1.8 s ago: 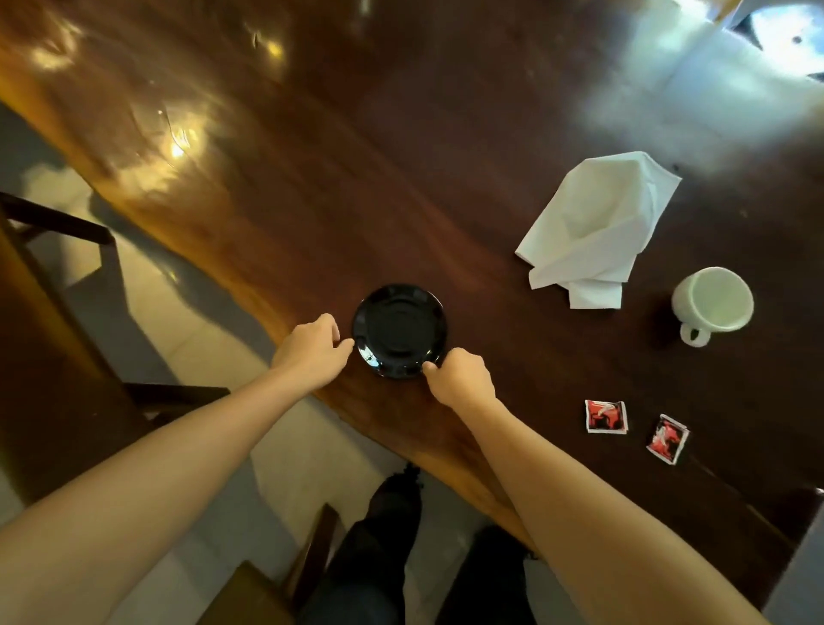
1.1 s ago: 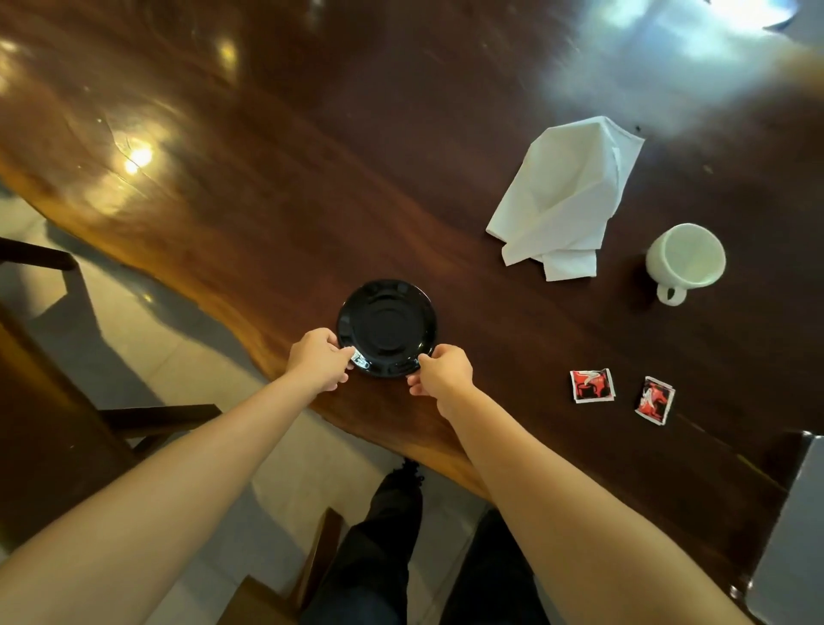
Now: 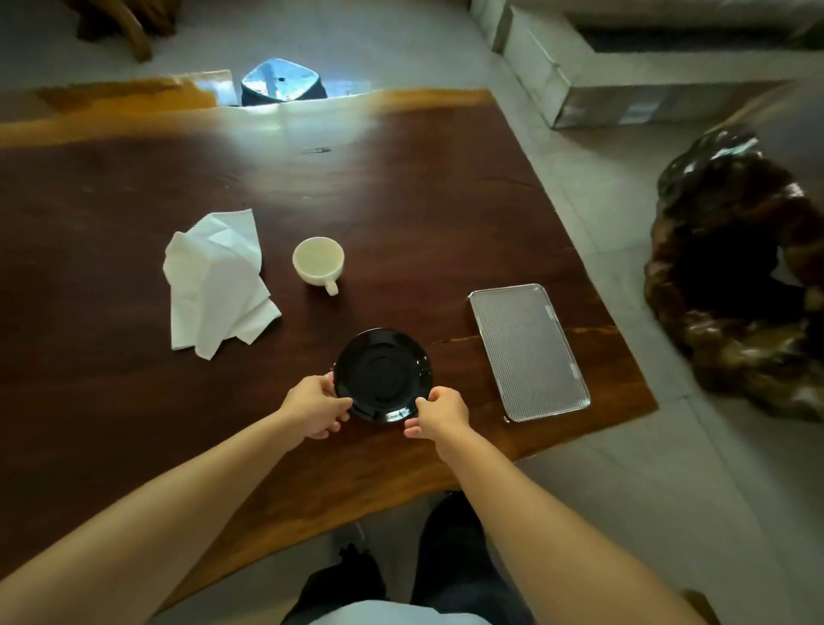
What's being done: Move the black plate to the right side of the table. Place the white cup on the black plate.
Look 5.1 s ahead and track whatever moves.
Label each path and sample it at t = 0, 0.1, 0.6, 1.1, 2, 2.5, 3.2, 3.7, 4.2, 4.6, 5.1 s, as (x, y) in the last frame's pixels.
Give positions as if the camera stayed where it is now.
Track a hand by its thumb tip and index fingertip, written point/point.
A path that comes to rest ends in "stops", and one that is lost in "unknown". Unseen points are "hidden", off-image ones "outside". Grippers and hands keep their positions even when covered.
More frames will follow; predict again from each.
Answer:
black plate: (382, 375) (401, 377) (443, 378) (444, 371) (447, 368) (447, 367) (445, 349) stops
left hand: (349, 398)/(344, 398) (369, 398)/(363, 397) (414, 398)/(408, 401) (421, 390)/(415, 394) (430, 393)/(426, 397) (429, 389)/(423, 393) (362, 322)/(359, 320) (303, 291)/(295, 280) (304, 296)/(283, 269) (323, 279)/(298, 247) (346, 279)/(320, 240)
right hand: (420, 401)/(430, 392) (438, 401)/(448, 392) (479, 401)/(482, 400) (479, 383)/(483, 386) (484, 378)/(486, 384) (484, 380)/(485, 385) (424, 292)/(426, 290) (361, 278)/(359, 259) (339, 285)/(335, 255) (307, 278)/(319, 244) (326, 280)/(341, 240)

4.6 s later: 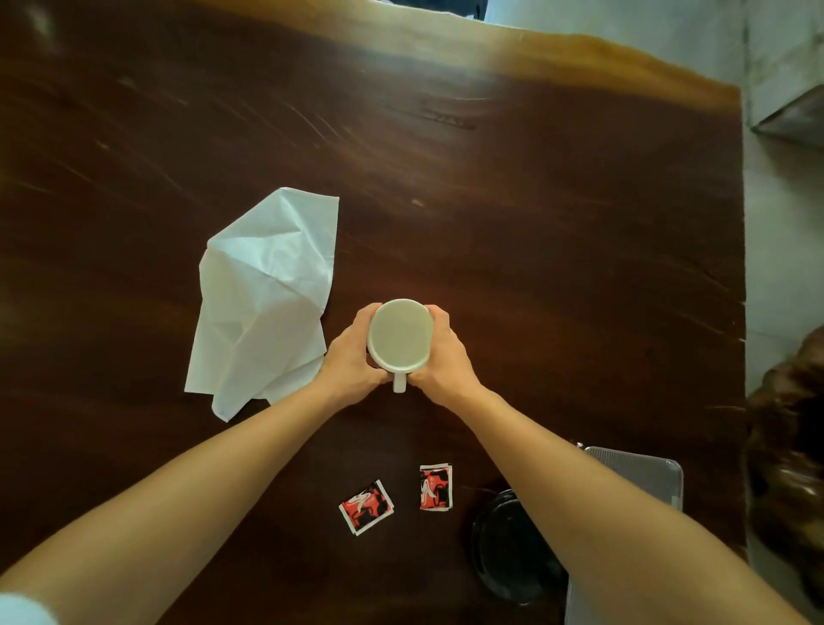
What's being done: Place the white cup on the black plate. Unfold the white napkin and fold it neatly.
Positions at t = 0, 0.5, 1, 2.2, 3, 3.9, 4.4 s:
white cup: (400, 336) (432, 383) (550, 510) (542, 577) (529, 562) (536, 560) (536, 560)
left hand: (406, 374)/(388, 307) (442, 430)/(426, 349) (555, 569)/(547, 470) outside/(537, 543) (533, 609)/(517, 526) (496, 606)/(496, 520) outside
right hand: (385, 365)/(418, 309) (414, 418)/(455, 349) (529, 551)/(580, 472) (528, 610)/(560, 539) (525, 591)/(551, 524) (573, 611)/(587, 527) outside

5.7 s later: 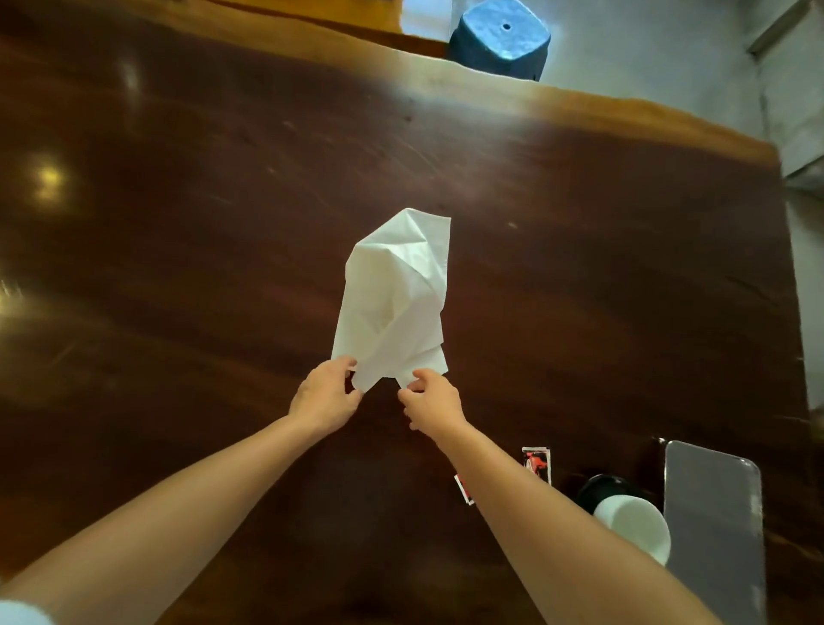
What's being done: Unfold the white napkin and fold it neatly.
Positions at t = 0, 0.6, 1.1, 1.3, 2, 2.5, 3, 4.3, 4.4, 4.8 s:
white napkin: (394, 300) (390, 298) (423, 327) (439, 429) (470, 496) (430, 407) (490, 373) (414, 413) (411, 436) (409, 422)
left hand: (359, 389)/(353, 361) (406, 395)/(389, 374) (440, 384)/(473, 344) (471, 425)/(526, 391) (510, 439)/(459, 466) (442, 380)/(398, 410) (365, 282)/(360, 284) (256, 493)/(269, 492) (259, 496)/(269, 497) (259, 407)/(259, 413)
right hand: (403, 391)/(416, 370) (407, 374)/(404, 374) (483, 388)/(461, 366) (518, 424)/(477, 413) (647, 395)/(603, 396) (716, 309)/(677, 308) (761, 296)/(711, 284) (588, 477)/(557, 470) (588, 477)/(559, 477) (552, 381)/(547, 383)

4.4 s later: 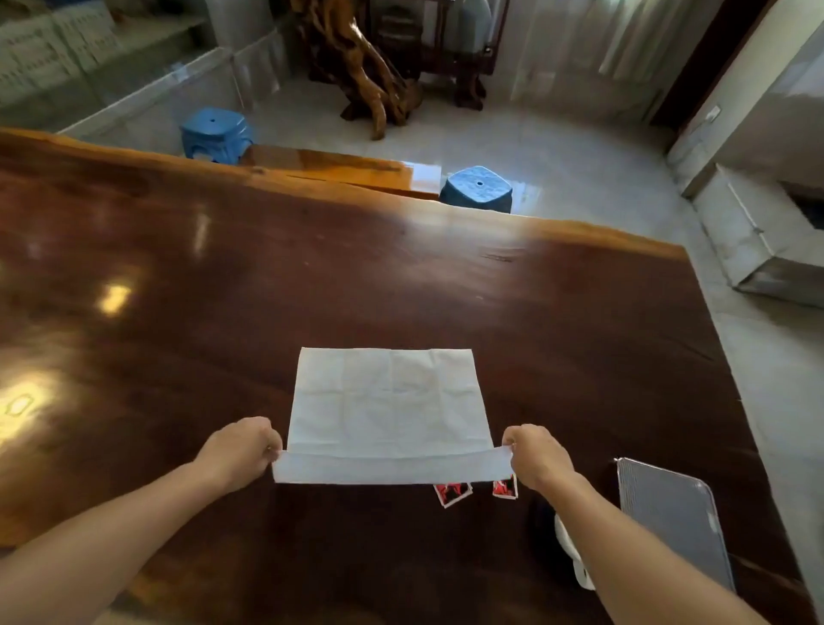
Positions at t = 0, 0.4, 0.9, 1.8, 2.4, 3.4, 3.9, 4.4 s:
white napkin: (389, 415) (389, 412) (384, 399) (381, 398) (381, 390) (375, 393) (374, 390) (380, 388)
left hand: (274, 450)/(281, 454) (281, 395)/(281, 400) (298, 360)/(296, 366) (300, 349)/(298, 358) (339, 377)/(339, 360) (320, 347)/(318, 351) (315, 341)/(310, 346) (329, 373)/(330, 355)
right hand: (529, 454)/(507, 456) (500, 386)/(495, 387) (478, 365)/(479, 361) (475, 366)/(475, 366) (364, 386)/(366, 368) (371, 357)/(374, 357) (377, 346)/(380, 353) (346, 368)/(350, 351)

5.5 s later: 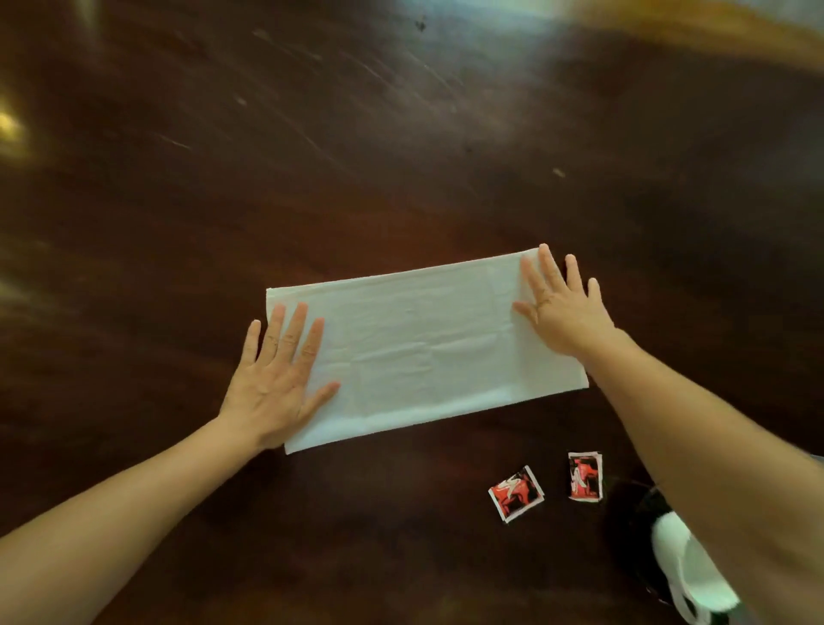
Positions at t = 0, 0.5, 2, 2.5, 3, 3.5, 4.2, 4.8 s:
white napkin: (422, 348) (421, 365) (423, 362) (443, 294) (457, 381) (418, 475) (409, 376) (411, 375)
left hand: (332, 381)/(313, 319) (321, 463)/(311, 384) (399, 295)/(402, 293) (369, 215)/(370, 209) (334, 345)/(330, 342) (327, 455)/(319, 448) (333, 380)/(315, 382) (343, 436)/(336, 437)
right hand: (515, 298)/(528, 256) (534, 341)/(587, 326) (476, 413)/(473, 418) (577, 310)/(564, 308) (650, 341)/(643, 353) (522, 407)/(514, 408) (496, 404)/(503, 415) (474, 447)/(474, 453)

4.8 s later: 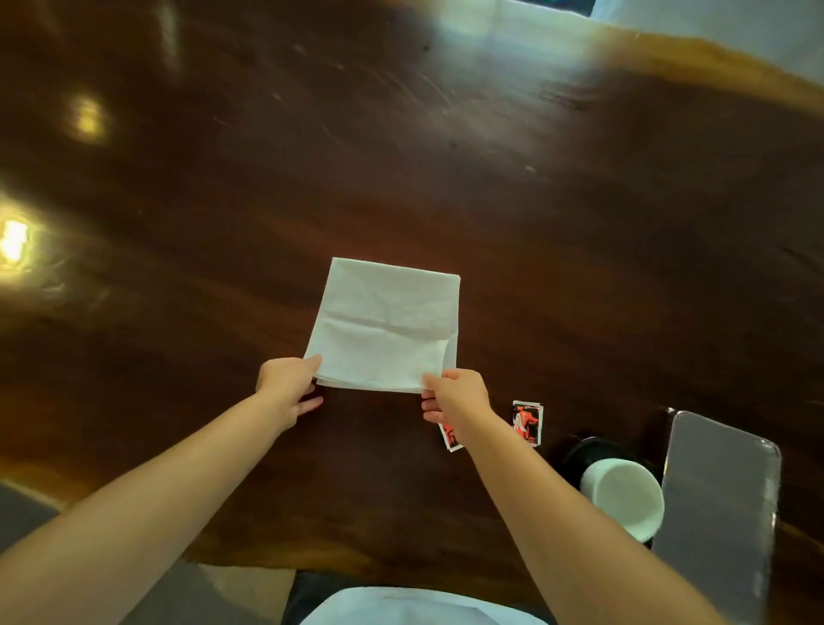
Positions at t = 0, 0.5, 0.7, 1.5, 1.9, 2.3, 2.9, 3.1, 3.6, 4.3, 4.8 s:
white napkin: (388, 326) (389, 325) (393, 327) (395, 325) (399, 322) (399, 322) (399, 322) (399, 322) (403, 310) (396, 314) (393, 313)
left hand: (321, 359)/(316, 362) (319, 353)/(322, 359) (322, 352)/(332, 352) (321, 355)/(321, 361) (350, 342)/(342, 316) (383, 334)/(382, 281) (389, 302)/(378, 249) (383, 297)/(376, 247) (360, 240)/(362, 237) (320, 320)/(334, 319) (380, 317)/(380, 284)
right hand: (427, 379)/(427, 384) (431, 364)/(432, 369) (448, 354)/(448, 361) (445, 386)/(448, 393) (442, 348)/(452, 337) (396, 340)/(417, 297) (413, 289)/(437, 246) (410, 302)/(426, 263) (451, 251)/(440, 245) (452, 350)/(440, 341) (389, 311)/(398, 285)

